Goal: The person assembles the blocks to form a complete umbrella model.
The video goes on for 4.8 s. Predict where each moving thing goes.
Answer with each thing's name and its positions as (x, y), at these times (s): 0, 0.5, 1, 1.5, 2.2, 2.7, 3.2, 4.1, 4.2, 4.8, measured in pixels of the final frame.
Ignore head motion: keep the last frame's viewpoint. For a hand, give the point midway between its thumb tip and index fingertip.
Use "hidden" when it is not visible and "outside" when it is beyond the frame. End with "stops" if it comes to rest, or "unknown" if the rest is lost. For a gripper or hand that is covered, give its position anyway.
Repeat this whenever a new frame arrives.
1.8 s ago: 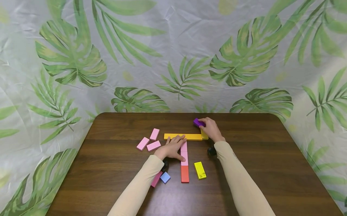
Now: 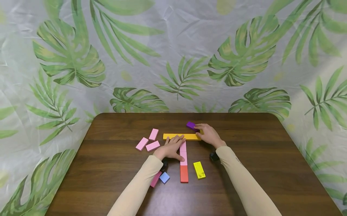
right hand: (197, 129) (199, 128) (200, 127) (200, 128) (202, 127) (202, 127) (205, 128) (202, 144) (201, 147) (197, 164)

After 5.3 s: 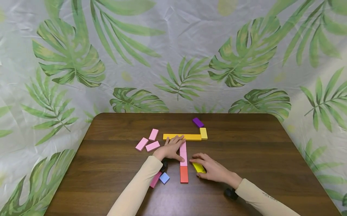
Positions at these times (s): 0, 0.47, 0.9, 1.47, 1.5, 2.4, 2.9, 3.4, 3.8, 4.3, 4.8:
bright yellow block: (199, 168) (199, 162) (199, 161) (201, 158) (201, 158) (202, 140) (195, 130) (190, 128) stops
right hand: (195, 166) (198, 161) (199, 161) (202, 157) (202, 157) (202, 140) (197, 130) (193, 128) (192, 128) (195, 131) (194, 131)

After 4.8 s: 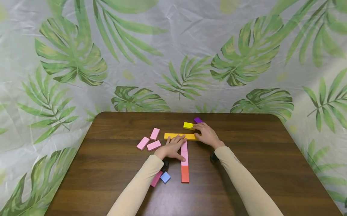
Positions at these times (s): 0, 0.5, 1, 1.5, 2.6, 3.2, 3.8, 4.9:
bright yellow block: (189, 126) (188, 123) (187, 121) (187, 120) (187, 120) (187, 120) stops

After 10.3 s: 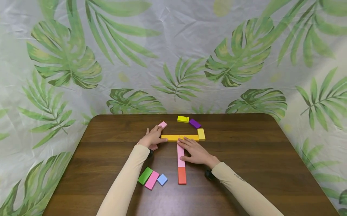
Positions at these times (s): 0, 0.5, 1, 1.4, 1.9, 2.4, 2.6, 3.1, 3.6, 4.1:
light pink block: (162, 126) (167, 124) (168, 122) (169, 122) (170, 120) (171, 119) (171, 120) (171, 119) (172, 119) hidden
left hand: (168, 133) (172, 130) (173, 130) (175, 129) stops

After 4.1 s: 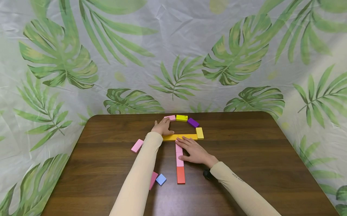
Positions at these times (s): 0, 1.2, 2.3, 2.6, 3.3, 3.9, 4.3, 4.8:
light pink block: (137, 146) (137, 146) (138, 145) (138, 144) (142, 138) (149, 132) (153, 129) (157, 126)

